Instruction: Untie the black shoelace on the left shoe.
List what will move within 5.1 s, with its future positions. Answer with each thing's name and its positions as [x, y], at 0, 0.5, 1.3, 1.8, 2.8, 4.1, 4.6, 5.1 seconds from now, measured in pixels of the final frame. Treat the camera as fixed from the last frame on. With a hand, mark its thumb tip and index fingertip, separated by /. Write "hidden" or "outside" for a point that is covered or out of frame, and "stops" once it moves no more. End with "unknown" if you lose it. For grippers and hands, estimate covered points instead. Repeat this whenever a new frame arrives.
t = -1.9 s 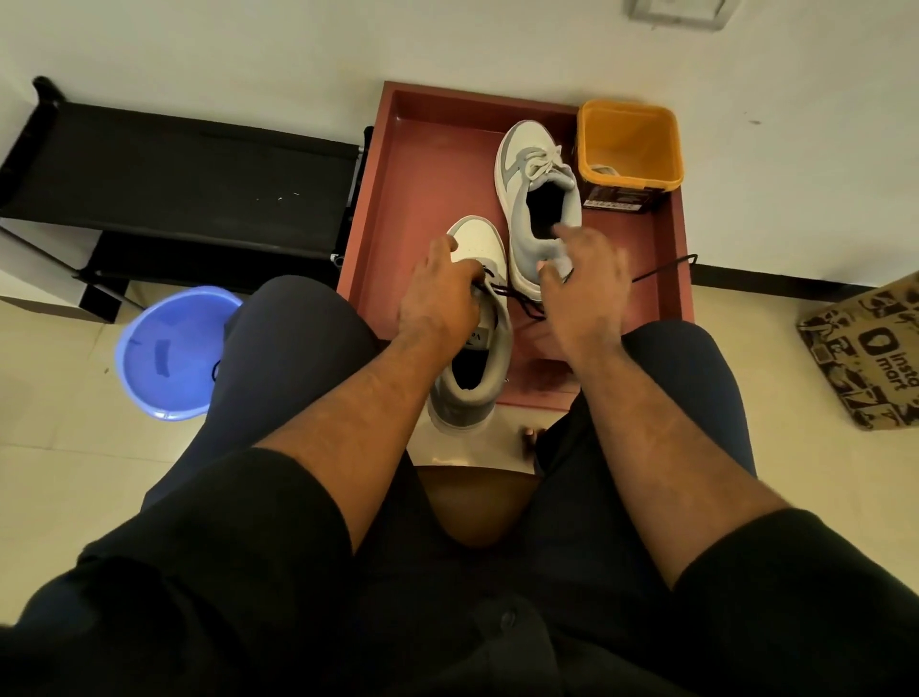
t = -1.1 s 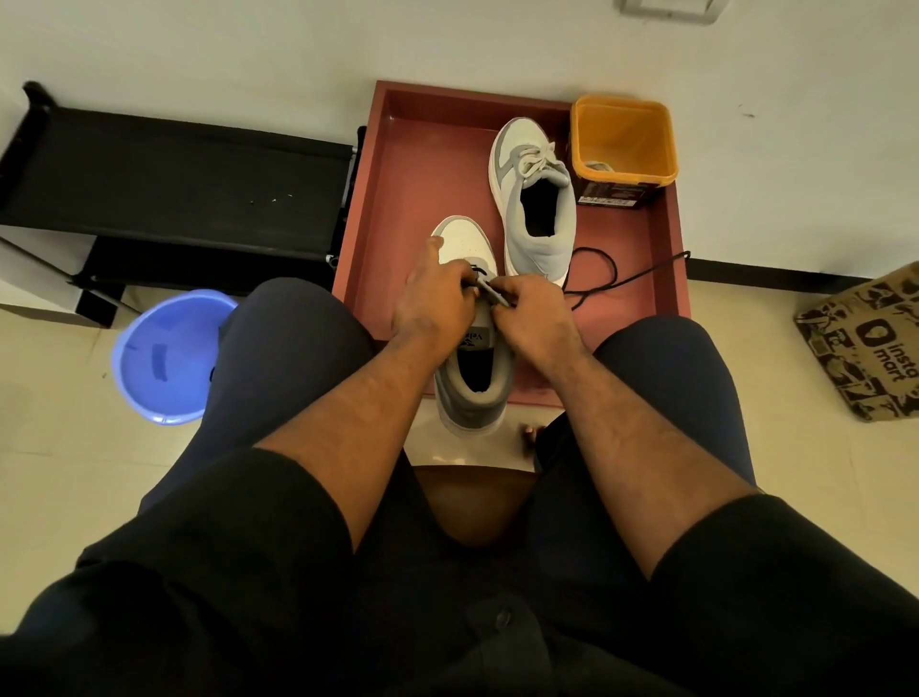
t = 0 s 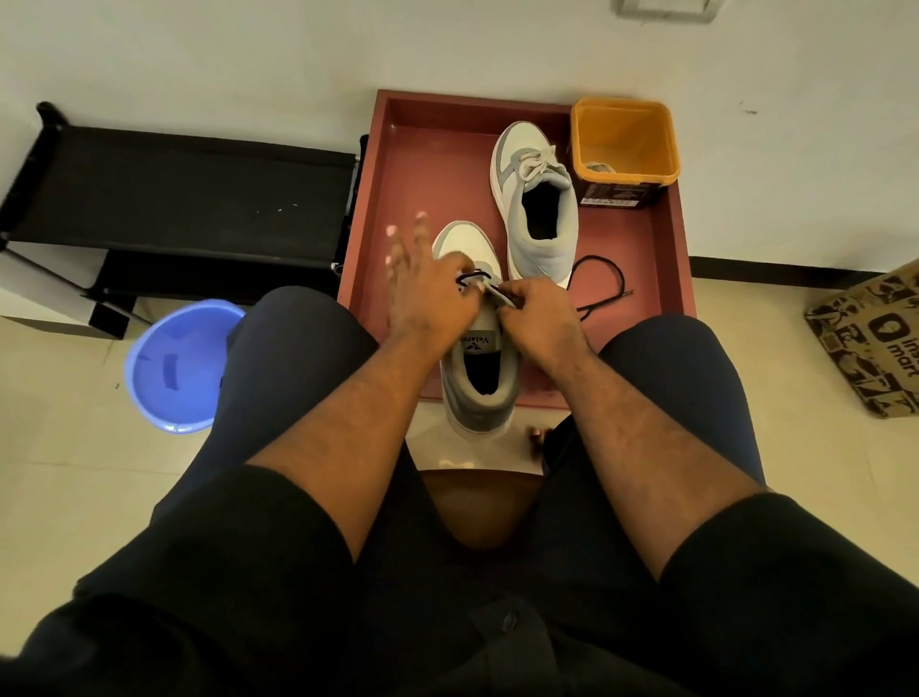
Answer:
black shoelace: [472, 279] [453, 269] [455, 280] [477, 285] [470, 279] [477, 269] [487, 256] [500, 251]
left hand: [476, 280]/[470, 259] [364, 229]/[362, 218] [375, 235]/[368, 223] [499, 285]/[478, 273] [495, 299]/[470, 267] [495, 298]/[472, 261] [498, 300]/[471, 263] [495, 296]/[466, 257]
right hand: [506, 308]/[488, 298] [506, 305]/[490, 293] [506, 312]/[501, 322] [496, 279]/[498, 298] [490, 267]/[486, 270] [490, 281]/[489, 276] [487, 286]/[499, 293] [501, 246]/[502, 260]

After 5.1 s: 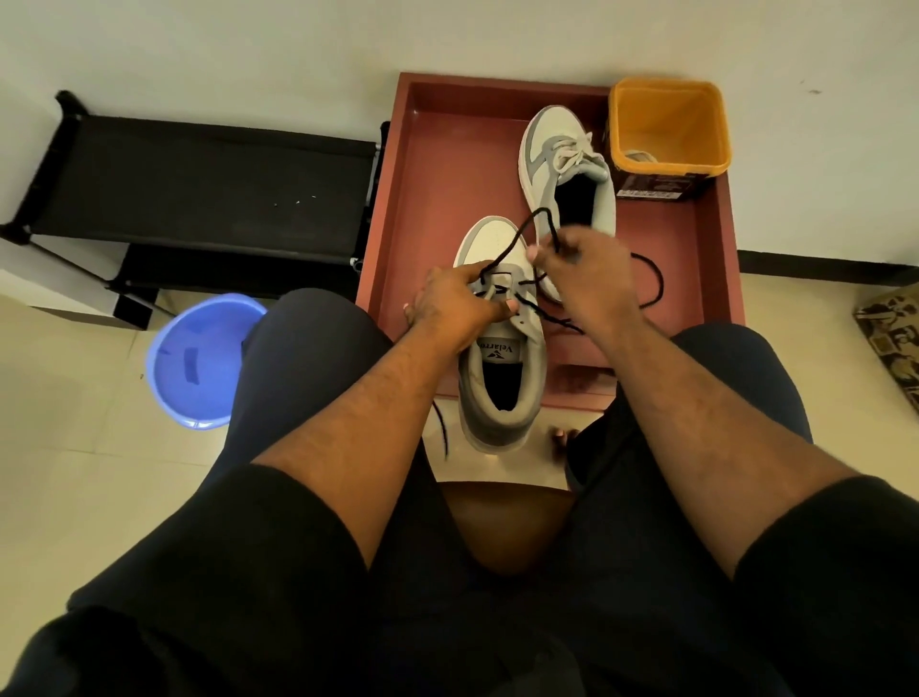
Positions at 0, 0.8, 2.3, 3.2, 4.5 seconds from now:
black shoelace: [531, 251] [506, 218] [555, 205] [475, 233] [497, 236]
left hand: [525, 299]/[493, 255] [526, 302]/[497, 267] [526, 299]/[494, 262] [381, 223]/[388, 221] [457, 229]/[441, 162]
right hand: [533, 246]/[533, 261] [522, 274]/[517, 282] [623, 192]/[636, 169] [527, 299]/[516, 276] [534, 286]/[525, 292]

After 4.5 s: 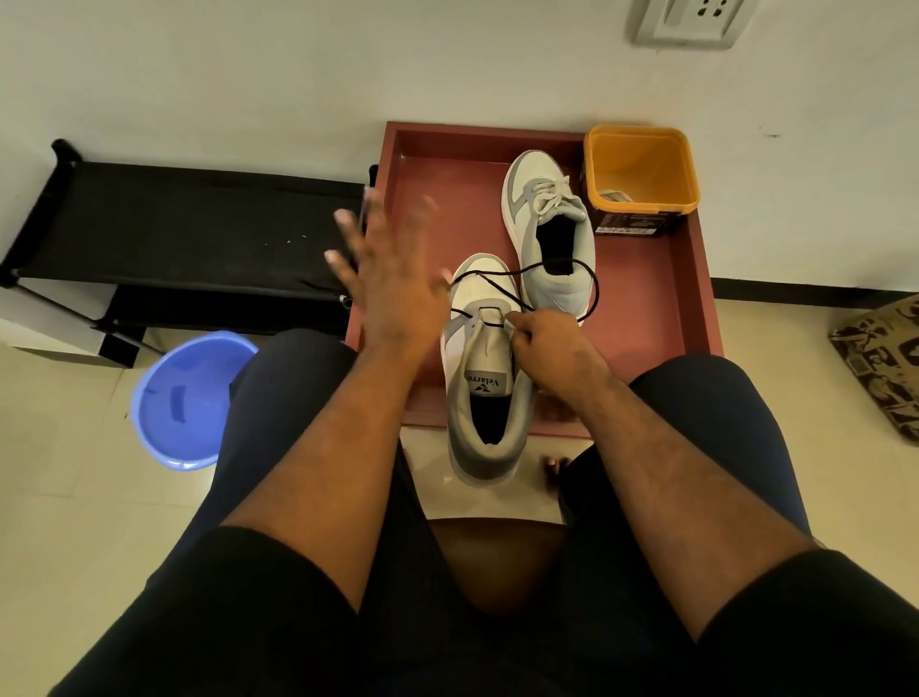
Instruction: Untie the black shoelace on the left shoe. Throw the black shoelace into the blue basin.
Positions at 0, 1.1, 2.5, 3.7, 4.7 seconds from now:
black shoelace: [481, 276] [470, 281] [445, 237] [26, 371] hidden
left hand: [442, 270]/[425, 208] [416, 289]/[419, 285] [440, 229]/[465, 243] outside [200, 247]/[205, 225]
right hand: [518, 322]/[510, 327] [518, 322]/[504, 323] [453, 223]/[445, 217] outside [200, 220]/[196, 206]

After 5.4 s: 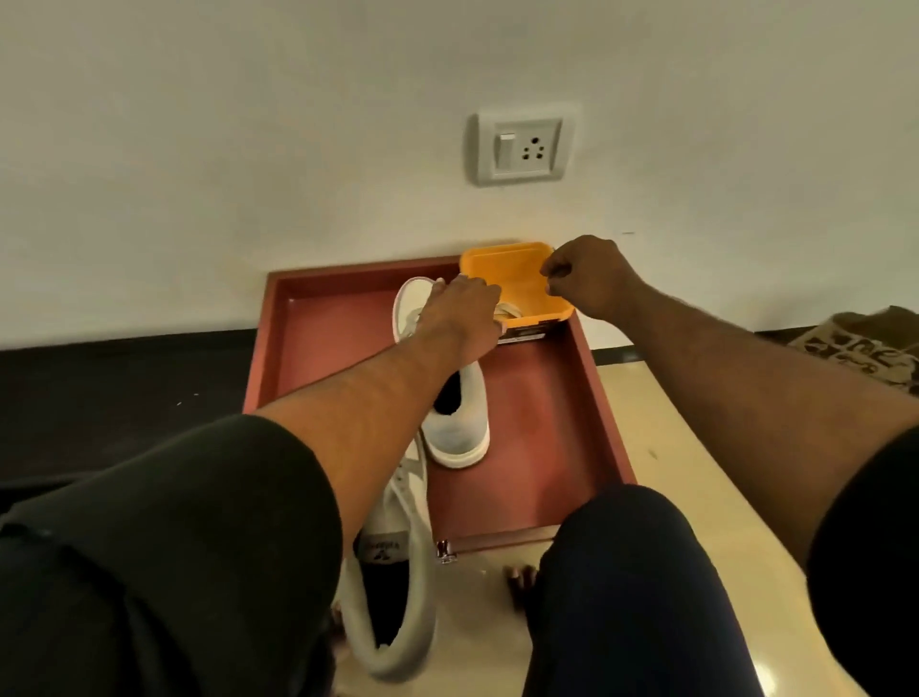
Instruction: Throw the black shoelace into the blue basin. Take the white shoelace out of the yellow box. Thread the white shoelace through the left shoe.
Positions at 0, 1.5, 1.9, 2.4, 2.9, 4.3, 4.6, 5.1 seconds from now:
white shoelace: [507, 310] [319, 481] [297, 522] [390, 492] [361, 455] [388, 449] stops
left hand: [500, 323]/[491, 294] [269, 469]/[292, 466] [158, 414]/[170, 420] [387, 505]/[392, 469] [351, 448]/[356, 478] [384, 470]/[392, 457] [390, 460]/[389, 460] [393, 458]/[391, 455]
right hand: [552, 289]/[546, 275] [388, 467]/[388, 475] [408, 385]/[413, 408] [404, 431]/[405, 393] [382, 468]/[382, 439] [419, 456]/[403, 452] [417, 460]/[394, 462] [404, 448]/[394, 446]

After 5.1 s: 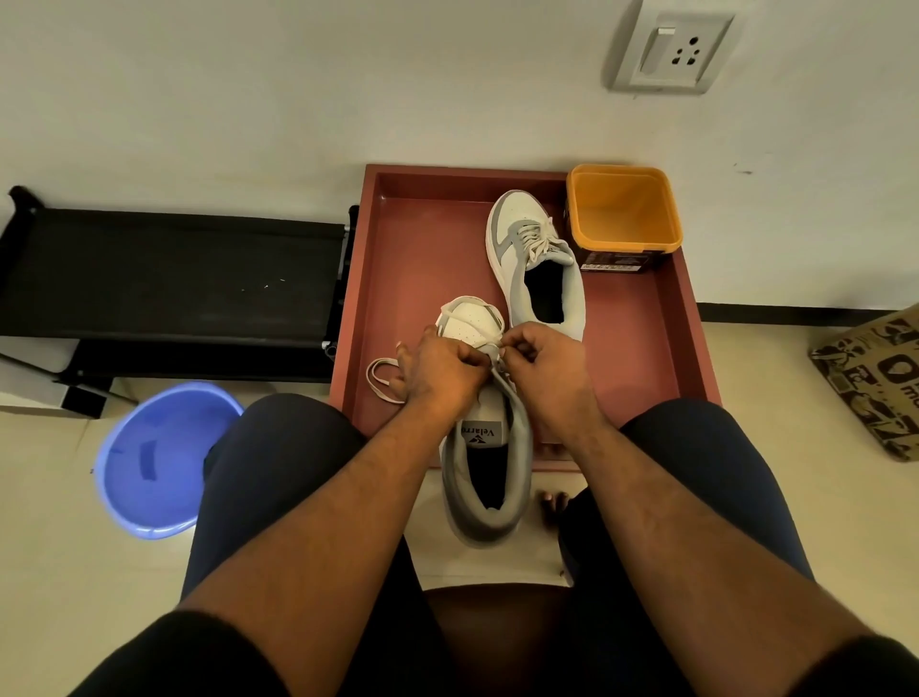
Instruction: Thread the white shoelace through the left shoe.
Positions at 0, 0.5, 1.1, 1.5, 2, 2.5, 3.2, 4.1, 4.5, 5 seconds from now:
white and grey sneaker: [482, 423] [483, 421] [483, 420] [485, 421] [481, 422] [472, 407] [479, 372] [474, 366] [480, 374] [475, 376]
white shoelace: [488, 349] [490, 351] [490, 351] [490, 348] [502, 354] [475, 346] [476, 342] [480, 328] [475, 342] [413, 338]
left hand: [491, 360]/[489, 357] [493, 361]/[489, 360] [492, 365]/[494, 363] [487, 359]/[487, 366] [503, 370]/[504, 383] [483, 536]/[490, 437] [486, 457]/[473, 407] [447, 331]/[423, 287] [450, 317]/[463, 327] [271, 297]/[244, 275]
right hand: [508, 350]/[499, 347] [515, 353]/[505, 349] [510, 359]/[499, 360] [509, 367]/[493, 360] [513, 383]/[503, 364] [494, 367]/[491, 354] [501, 482]/[515, 511] [500, 381]/[488, 374] [512, 360]/[505, 315] [469, 369]/[474, 370]

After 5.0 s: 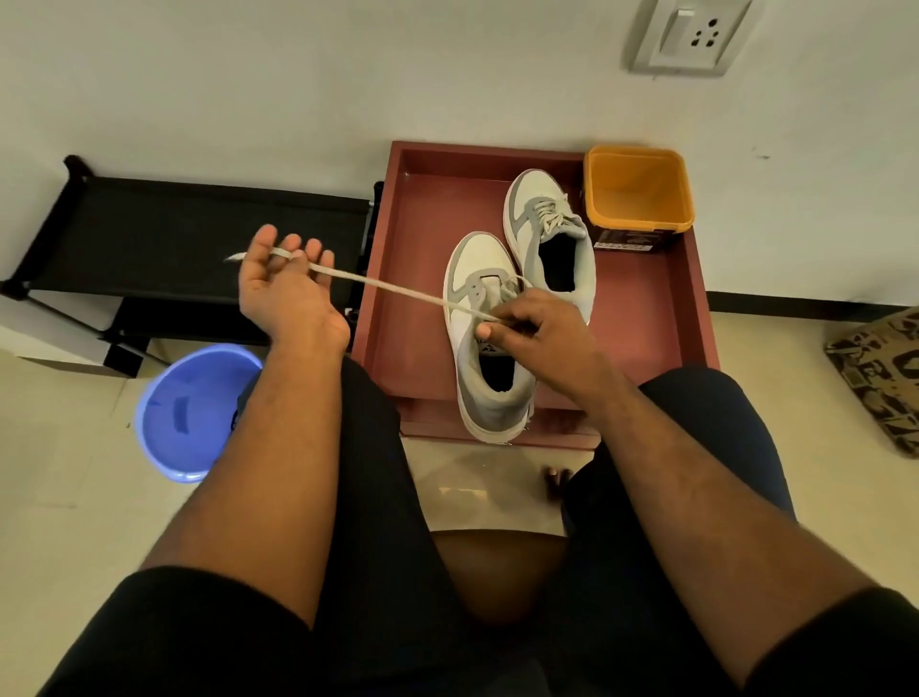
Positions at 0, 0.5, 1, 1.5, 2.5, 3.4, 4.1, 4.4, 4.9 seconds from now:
white shoelace: [431, 297] [486, 271] [461, 269] [472, 275] [468, 274] [471, 273] [459, 271] [465, 276] [489, 321]
left hand: [305, 254]/[282, 233] [444, 273]/[446, 291] [429, 229]/[437, 244] [468, 284]/[462, 273] [466, 272]/[463, 275] [476, 282]/[465, 277] [468, 328]/[468, 318] [472, 332]/[458, 320] [479, 371]/[465, 385]
right hand: [481, 327]/[486, 329] [501, 219]/[494, 219] [470, 293]/[468, 296] [465, 272]/[468, 263] [483, 290]/[487, 295] [494, 281]/[497, 281] [496, 278]/[493, 277] [494, 297]/[483, 304] [493, 418]/[497, 399]

